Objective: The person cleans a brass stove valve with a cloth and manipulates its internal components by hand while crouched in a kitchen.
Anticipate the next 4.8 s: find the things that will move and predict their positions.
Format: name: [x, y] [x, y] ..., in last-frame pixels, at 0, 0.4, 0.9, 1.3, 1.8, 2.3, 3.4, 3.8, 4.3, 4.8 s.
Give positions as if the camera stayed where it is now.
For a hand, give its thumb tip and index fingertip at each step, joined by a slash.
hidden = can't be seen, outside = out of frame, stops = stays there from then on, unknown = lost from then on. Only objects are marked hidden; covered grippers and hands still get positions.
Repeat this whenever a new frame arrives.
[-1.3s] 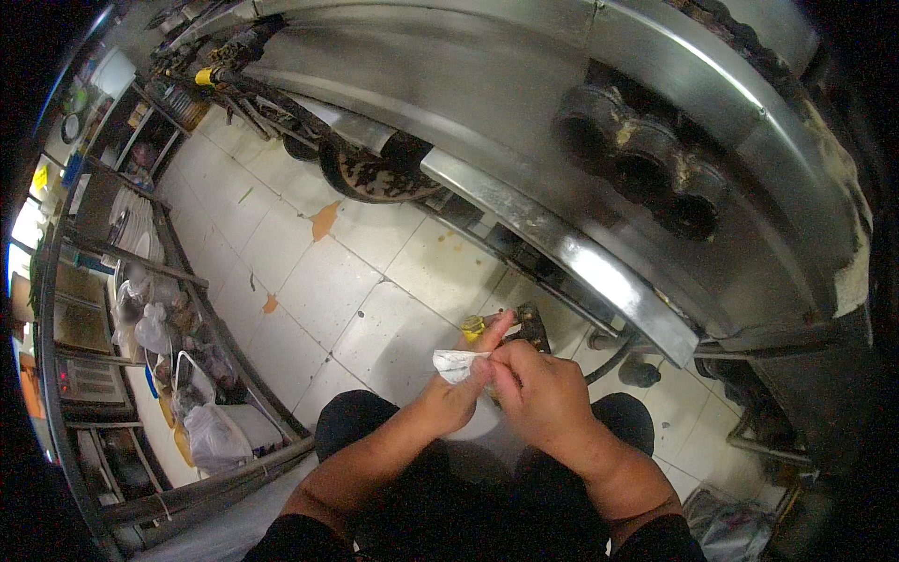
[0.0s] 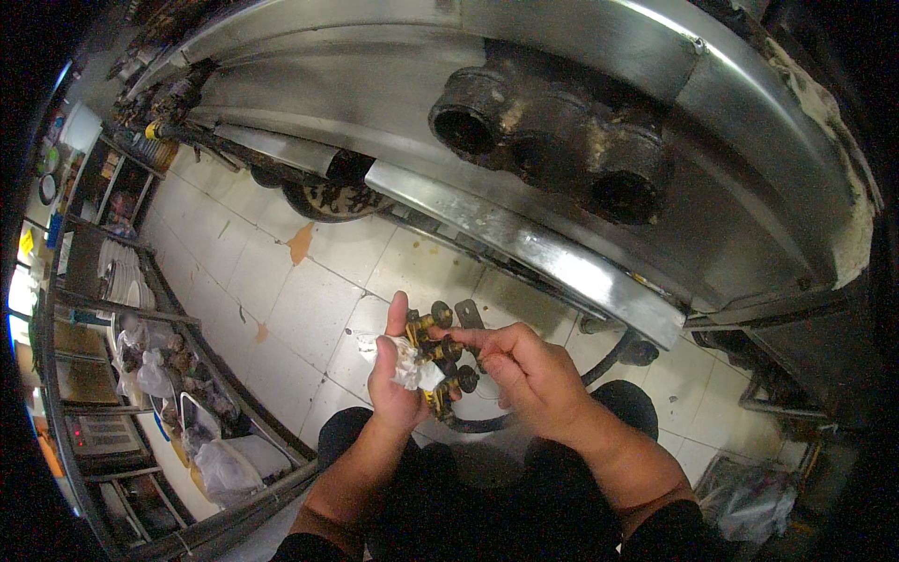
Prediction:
brass stove valve assembly with hose: [440, 360] [433, 350] [433, 355] [434, 355] [433, 355] [431, 355] [428, 510] [416, 500] [422, 481] hidden
crumpled white cloth: [406, 365] [399, 359] [399, 363] [399, 365] [399, 365] [396, 366] [340, 494] [340, 484] [340, 464] hidden
thin metal wire: [458, 341] [498, 360] [525, 345] [522, 346] [524, 342] [519, 342] [619, 388] [602, 388] [602, 390] [530, 370]
left hand: [365, 334]/[391, 294] [359, 329]/[385, 289] [351, 334]/[378, 293] [350, 334]/[377, 293] [348, 334]/[377, 293] [352, 337]/[377, 295] [332, 480]/[352, 446] [340, 523]/[346, 527] [363, 486]/[351, 443] [393, 374]/[373, 328]
right hand: [490, 357]/[487, 354] [514, 361]/[515, 356] [533, 340]/[539, 326] [531, 338]/[537, 326] [537, 333]/[543, 324] [540, 326]/[545, 321] [626, 359]/[622, 358] [605, 367]/[608, 371] [600, 367]/[601, 368] [549, 367]/[548, 359]

